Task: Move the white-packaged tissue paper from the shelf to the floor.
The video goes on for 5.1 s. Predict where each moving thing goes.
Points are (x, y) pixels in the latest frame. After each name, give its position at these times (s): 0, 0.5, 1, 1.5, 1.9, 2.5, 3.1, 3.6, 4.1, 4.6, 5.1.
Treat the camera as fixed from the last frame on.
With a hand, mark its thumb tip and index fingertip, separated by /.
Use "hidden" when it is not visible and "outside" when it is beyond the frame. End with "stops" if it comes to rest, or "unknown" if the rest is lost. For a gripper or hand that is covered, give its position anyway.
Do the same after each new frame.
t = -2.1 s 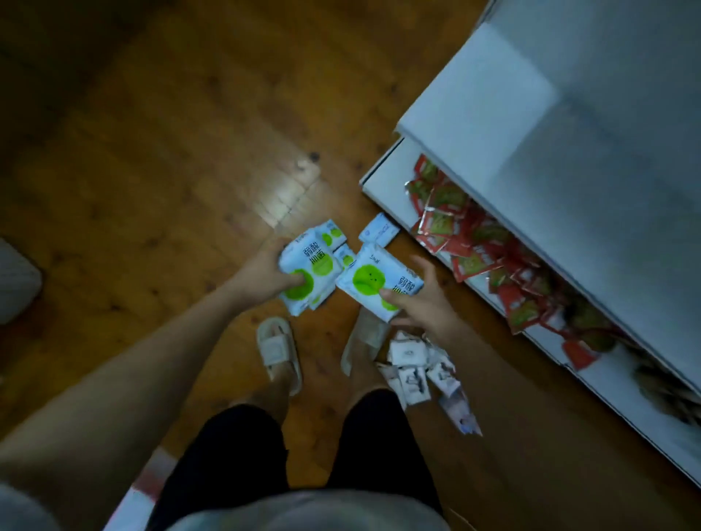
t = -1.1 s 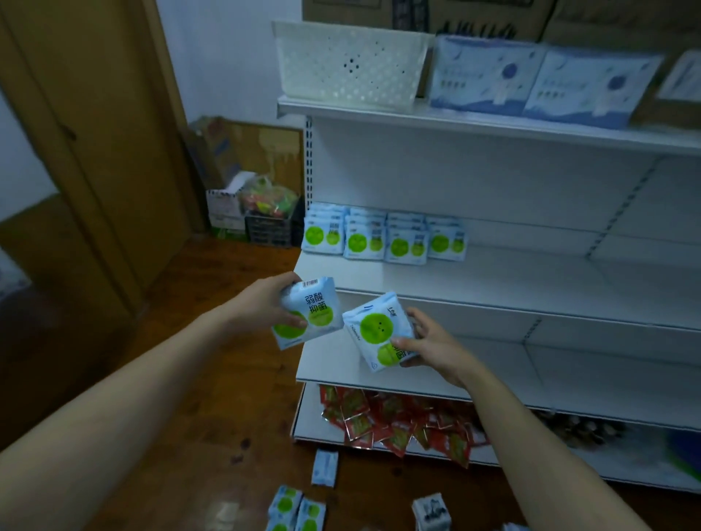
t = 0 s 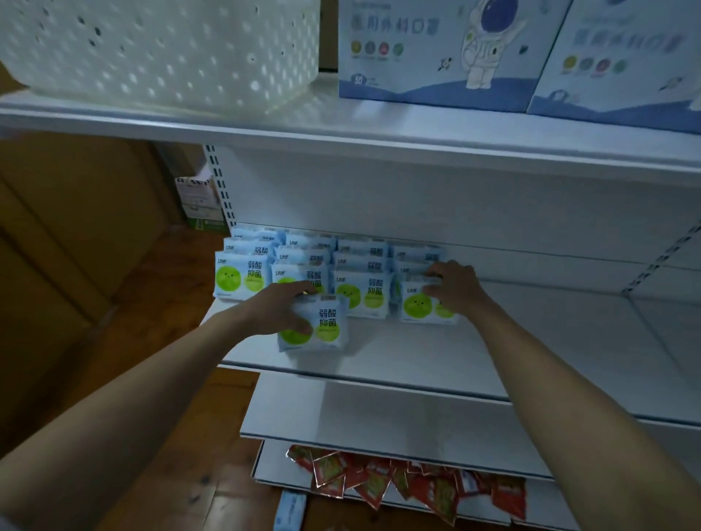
light blue tissue pack with green circles: (313, 323) (309, 316) (235, 301) (234, 294) stops
left hand: (310, 332)/(313, 290) (302, 326)/(304, 291) (230, 308)/(211, 281) (222, 314)/(203, 276) (173, 340)/(157, 326) outside outside outside outside outside outside/(42, 517)
right hand: (422, 288)/(426, 277) (327, 320)/(332, 289) (250, 314)/(265, 300) (257, 308)/(268, 309) (185, 343)/(190, 361) outside outside outside outside outside/(168, 515) outside/(125, 494)

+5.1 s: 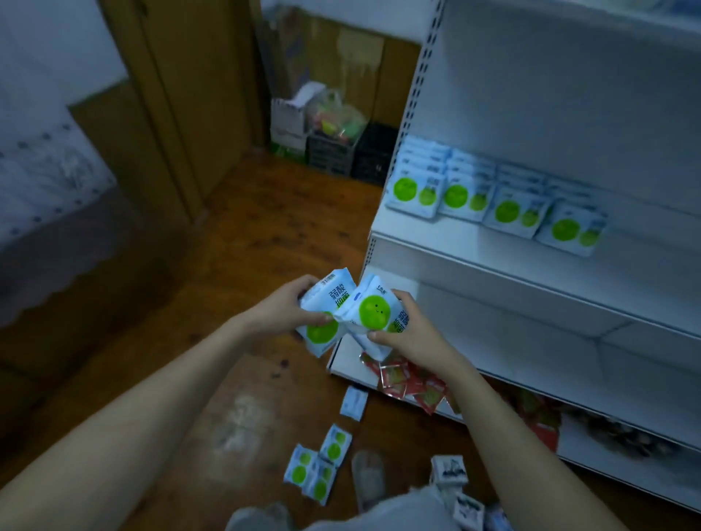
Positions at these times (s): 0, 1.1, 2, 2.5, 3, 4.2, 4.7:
light blue tissue pack with green circles: (326, 311) (450, 216) (468, 210) (464, 205) stops
light blue tissue pack with green circles: (372, 315) (521, 246) (520, 224) stops
light blue tissue pack with green circles: (335, 445) (335, 445) (335, 445) (335, 445) (335, 445) (335, 445) (349, 440)
left hand: (329, 322)/(326, 295) (456, 217)/(459, 186) (472, 191)/(487, 177) (488, 182)/(489, 163) (452, 186)/(447, 191) (339, 480)/(337, 484) (324, 483)/(308, 470)
right hand: (366, 337)/(379, 295) (527, 253)/(536, 243) (526, 214)/(528, 202) (547, 180)/(550, 182) (493, 198)/(495, 221) (368, 463)/(374, 460) unknown

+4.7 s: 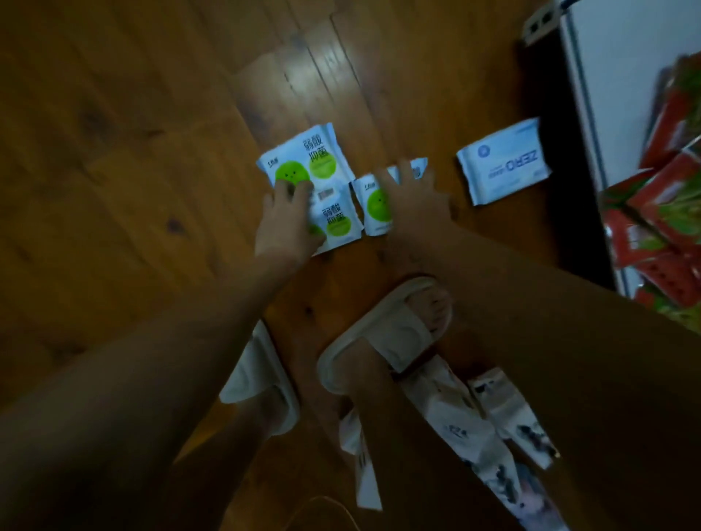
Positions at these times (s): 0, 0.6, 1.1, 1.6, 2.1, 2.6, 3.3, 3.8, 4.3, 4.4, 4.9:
light blue tissue pack with green circles: (329, 220) (383, 300) hidden hidden hidden hidden hidden hidden hidden hidden hidden
light blue tissue pack with green circles: (551, 257) (633, 374) hidden hidden hidden hidden hidden hidden hidden hidden hidden
left hand: (318, 238)/(308, 191) (421, 410)/(344, 220) unknown

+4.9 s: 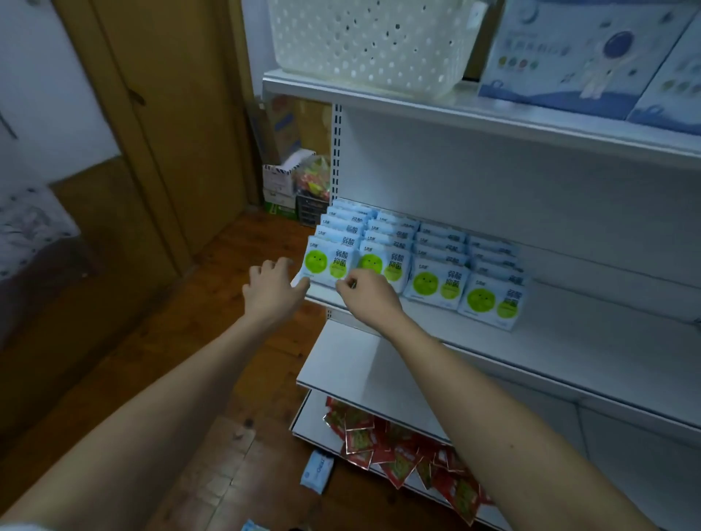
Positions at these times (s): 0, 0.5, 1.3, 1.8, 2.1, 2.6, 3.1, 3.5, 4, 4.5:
light blue tissue pack with green circles: outside outside outside outside (250, 516) (222, 470) (199, 436) (299, 380) (364, 319) (378, 278)
light blue tissue pack with green circles and ZERO on the back: (318, 472) (318, 472) (318, 472) (312, 474) (308, 475) (300, 478) (308, 429) (397, 395) (438, 358) (435, 308)
left hand: (307, 274)/(291, 260) (231, 372)/(222, 376) outside outside/(241, 530) (257, 529)/(241, 499) (217, 495)/(229, 439) (190, 475)/(208, 389) (303, 413)/(302, 339) (363, 326)/(363, 284) (382, 277)/(392, 254)
right hand: (339, 280)/(345, 297) (244, 389)/(253, 402) outside/(291, 521) unknown

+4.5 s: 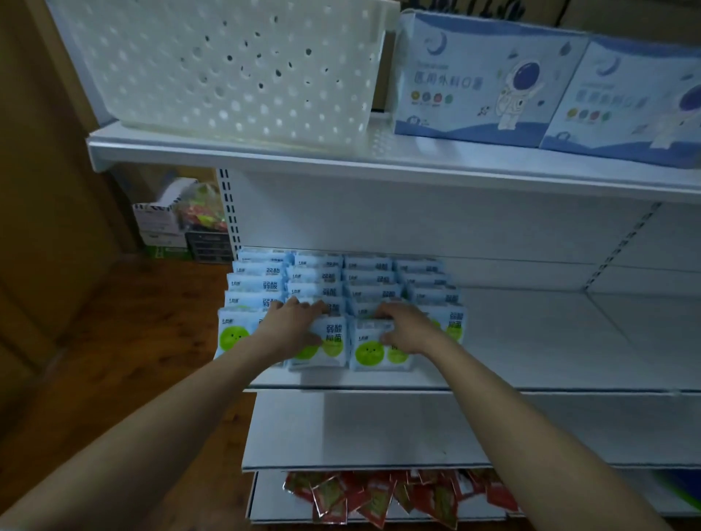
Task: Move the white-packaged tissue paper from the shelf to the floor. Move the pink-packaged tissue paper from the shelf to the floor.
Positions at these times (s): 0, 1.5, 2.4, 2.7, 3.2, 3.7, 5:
white tissue pack with black cartoon print: hidden outside outside outside outside outside (670, 417)
white tissue pack with black cartoon print: hidden outside outside outside outside outside (654, 385)
left hand: (322, 337)/(326, 305) outside unknown
right hand: (380, 337)/(375, 314) outside outside unknown

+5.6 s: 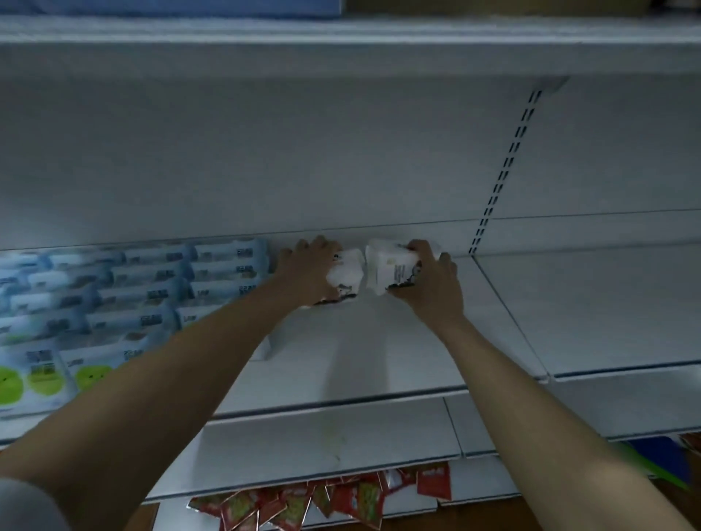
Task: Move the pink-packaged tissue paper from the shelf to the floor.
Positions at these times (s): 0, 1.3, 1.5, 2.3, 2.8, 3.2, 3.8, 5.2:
white tissue pack with black cartoon print: (342, 274) (323, 262) stops
white tissue pack with black cartoon print: (394, 266) (378, 259) stops
left hand: (343, 291)/(337, 247) (391, 316)/(362, 308) (384, 386)/(355, 370) outside outside outside outside outside
right hand: (386, 289)/(407, 248) (461, 312)/(485, 341) (469, 409)/(509, 440) outside outside outside outside outside

